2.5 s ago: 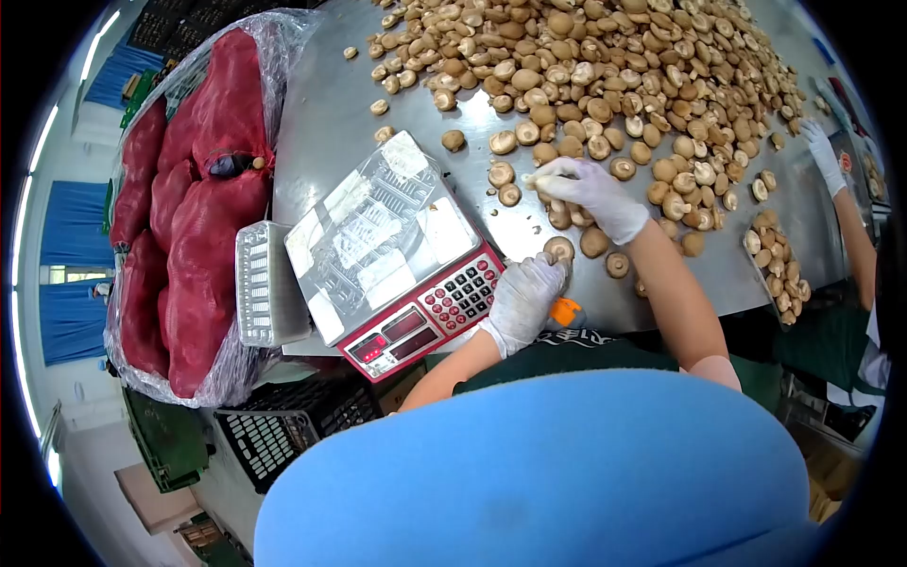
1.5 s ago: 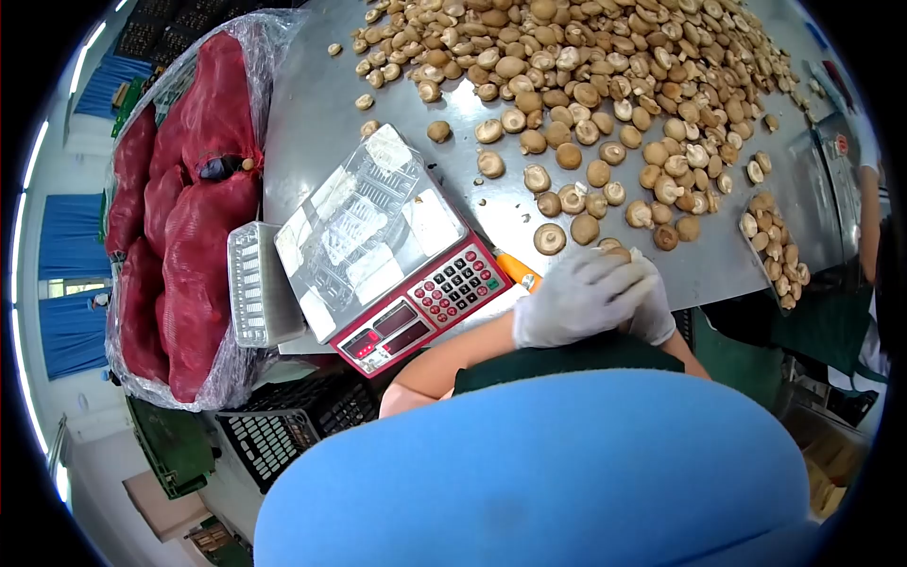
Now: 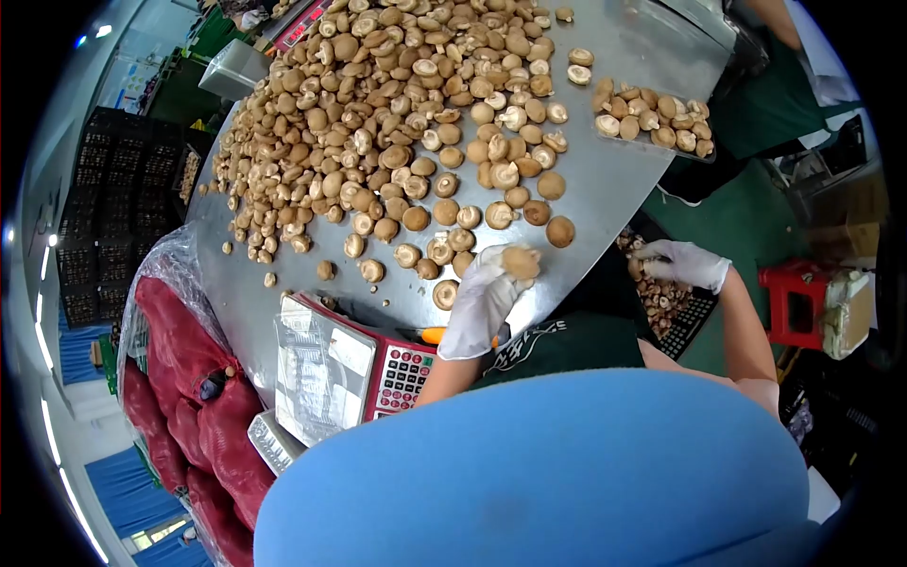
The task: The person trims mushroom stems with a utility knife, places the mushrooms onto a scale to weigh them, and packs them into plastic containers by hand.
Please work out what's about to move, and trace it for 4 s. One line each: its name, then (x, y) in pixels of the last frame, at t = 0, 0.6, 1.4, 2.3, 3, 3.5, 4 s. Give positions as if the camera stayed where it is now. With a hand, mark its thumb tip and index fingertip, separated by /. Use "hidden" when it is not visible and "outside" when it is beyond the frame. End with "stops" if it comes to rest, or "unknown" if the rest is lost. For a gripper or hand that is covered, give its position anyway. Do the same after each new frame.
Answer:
handful of brown mushrooms: (520, 264) (458, 282) (503, 171) hidden (463, 266) (307, 447) (270, 440)
handful of shiitake mushrooms: hidden (552, 186) (583, 188) (615, 211) (536, 247) (412, 289) (297, 383)
left hand: (496, 263)/(517, 249) (440, 265)/(471, 258) (499, 185)/(511, 151) (529, 223)/(544, 196) (471, 279)/(466, 236) (306, 441)/(309, 399) (273, 422)/(261, 406)
right hand: (645, 269)/(641, 261) (550, 198)/(540, 174) (568, 169)/(563, 167) (596, 177)/(594, 191) (512, 216)/(490, 238) (345, 299)/(349, 314) (286, 400)/(260, 391)

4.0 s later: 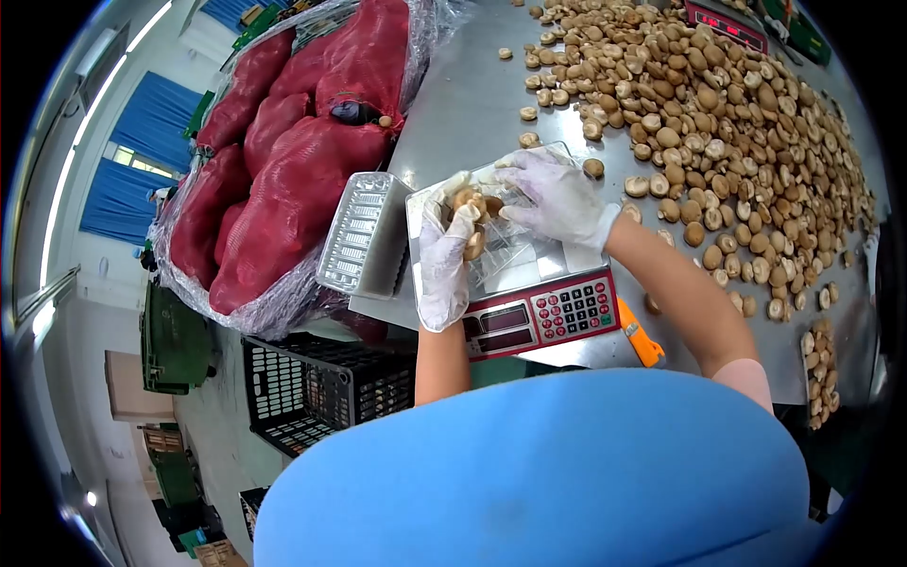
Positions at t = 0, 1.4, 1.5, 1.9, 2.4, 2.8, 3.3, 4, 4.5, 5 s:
handful of brown mushrooms: (471, 217) (538, 184) (508, 201) stops
handful of shiitake mushrooms: (496, 203) (544, 164) stops
handful of brown mushrooms: hidden hidden hidden hidden (680, 343) (645, 301) (654, 280) (674, 252) (671, 300) (684, 314)
left hand: (471, 205)/(464, 179) (549, 211)/(561, 171) (546, 207)/(561, 158) (682, 291)/(711, 258) (681, 363)/(697, 321) (653, 322)/(665, 292) (662, 281)/(671, 261) (676, 256)/(681, 236) (673, 314)/(691, 291) (678, 332)/(693, 313)
right hand: (500, 206)/(486, 169) (738, 337)/(745, 318) (713, 308)/(719, 283) (712, 295)/(712, 280) (684, 349)/(692, 350) (726, 300)/(730, 300) (751, 313)/(752, 326) (701, 306)/(694, 281) (735, 328)/(733, 305) (728, 338)/(722, 310)

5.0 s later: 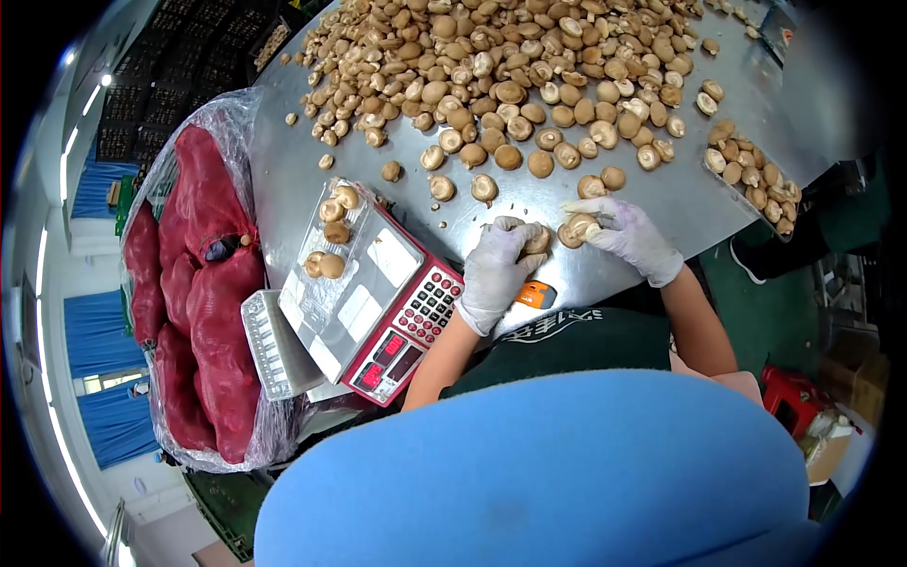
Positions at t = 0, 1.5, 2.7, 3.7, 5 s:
orange utility knife: (530, 295) (530, 295) (530, 295) (530, 295) (548, 290)
handful of brown mushrooms: (534, 241) hidden (507, 274) (319, 274) (324, 264)
left hand: (542, 260)/(543, 234) (592, 210)/(588, 187) (533, 290)/(535, 262) (330, 284)/(307, 270) (499, 314)/(500, 283)
right hand: (584, 237)/(568, 211) (658, 192)/(645, 205) (525, 258)/(531, 251) (295, 227)/(301, 218) (559, 302)/(551, 288)

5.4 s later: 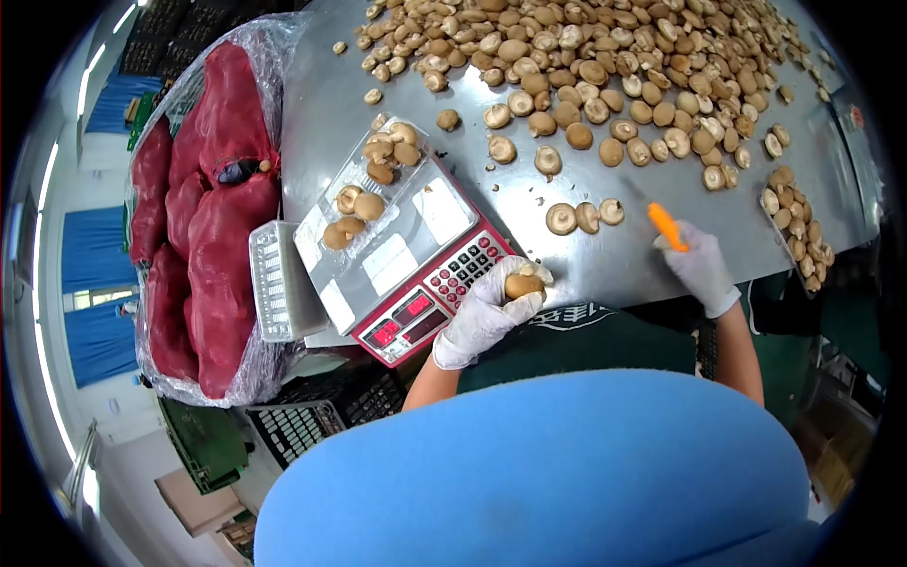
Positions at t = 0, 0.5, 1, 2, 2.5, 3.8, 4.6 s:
orange utility knife: (666, 227) (591, 258) stops
stemmed shiitake mushroom: (523, 286) (514, 261) (533, 253) (577, 237) (597, 230) (567, 129) (597, 217)
handful of open-cap mushrooms: (585, 217) (594, 219) (642, 215) (735, 304) hidden hidden hidden
left hand: (541, 300)/(541, 280) (542, 266)/(534, 243) (561, 255)/(557, 240) (608, 287)/(629, 261) (619, 240)/(627, 202) (589, 132)/(588, 126) (620, 226)/(608, 193)
right hand: (668, 243)/(667, 225) (592, 235)/(596, 193) (639, 179)/(601, 199) (732, 315)/(734, 314) (697, 148)/(691, 126) (651, 169)/(643, 145) (648, 166)/(650, 141)

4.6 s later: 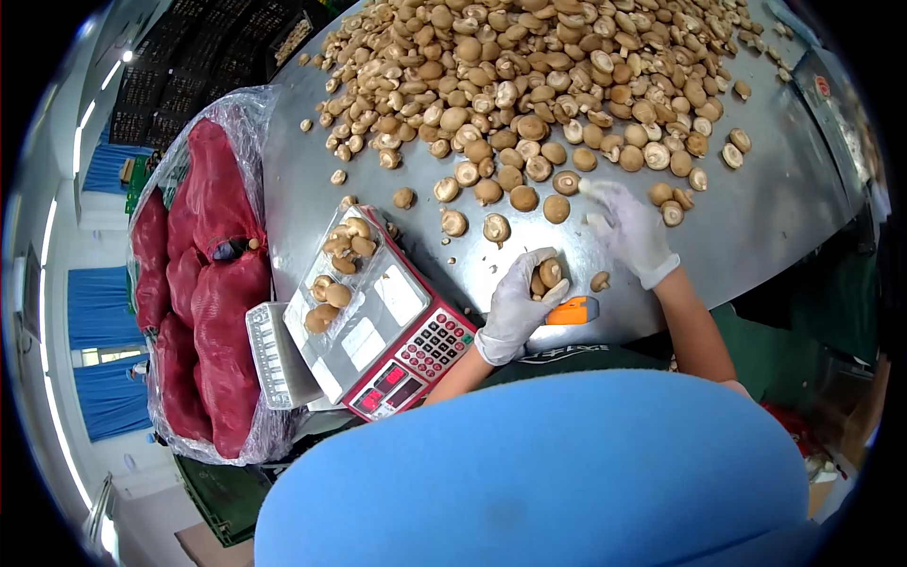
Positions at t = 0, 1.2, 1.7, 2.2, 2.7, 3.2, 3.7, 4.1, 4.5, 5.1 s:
stemmed shiitake mushroom: (546, 278) (456, 343) (355, 335) (340, 293) stops
handful of shiitake mushrooms: (567, 183) (451, 273) (453, 277) (450, 280) (408, 302) (405, 318) (387, 348) (385, 354) (419, 353) (540, 341)
left hand: (567, 285)/(553, 254) (457, 365)/(445, 326) (361, 345)/(328, 320) (316, 282)/(296, 253) (316, 322)/(288, 299) (416, 326)/(376, 296) (408, 353)/(377, 324) (409, 359)/(374, 330) (444, 368)/(414, 337) (553, 360)/(546, 319)
right hand: (591, 219)/(591, 192) (438, 249)/(435, 276) (440, 267)/(428, 256) (431, 261)/(438, 277) (383, 284)/(392, 291) (385, 288)/(393, 308) (281, 274)/(272, 260) (308, 306)/(282, 293) (418, 348)/(431, 338) (537, 341)/(540, 341)

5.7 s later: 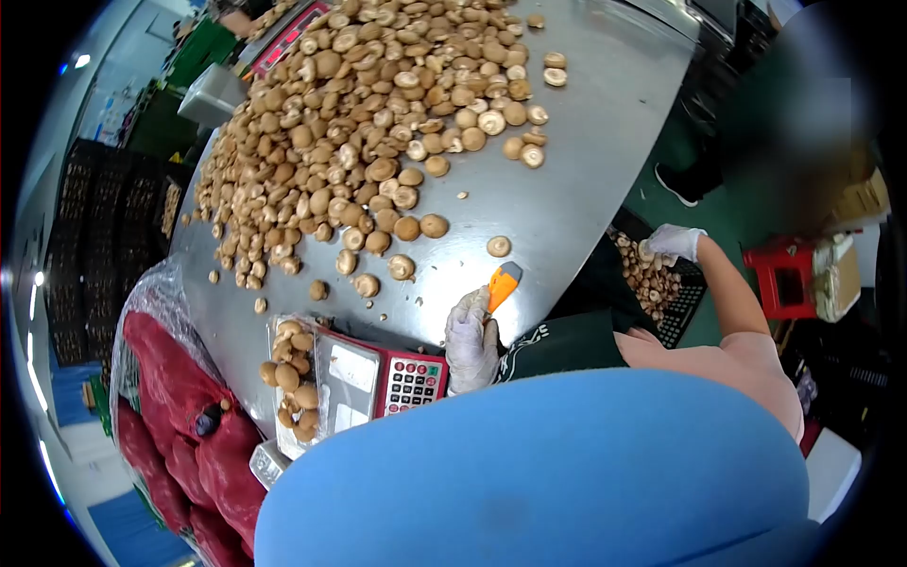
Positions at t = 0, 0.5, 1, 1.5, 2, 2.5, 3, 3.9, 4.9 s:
large handful of brown mushrooms: hidden hidden (394, 202) (401, 211) (386, 216) (387, 226) (417, 245) (428, 245) (415, 274)
left hand: (493, 324)/(489, 290) (482, 318)/(489, 288) (477, 321)/(481, 294) (479, 318)/(482, 287) (479, 317)/(478, 288) (482, 319)/(480, 288) (477, 317)/(476, 285) (476, 315)/(476, 288) (441, 300)/(405, 282)
right hand: (646, 250)/(648, 259) (654, 234)/(669, 239) (408, 207)/(378, 189) (419, 236)/(387, 228) (400, 228)/(367, 223) (399, 231)/(367, 224) (394, 231)/(372, 231) (408, 225)/(394, 236) (407, 244)/(385, 250)

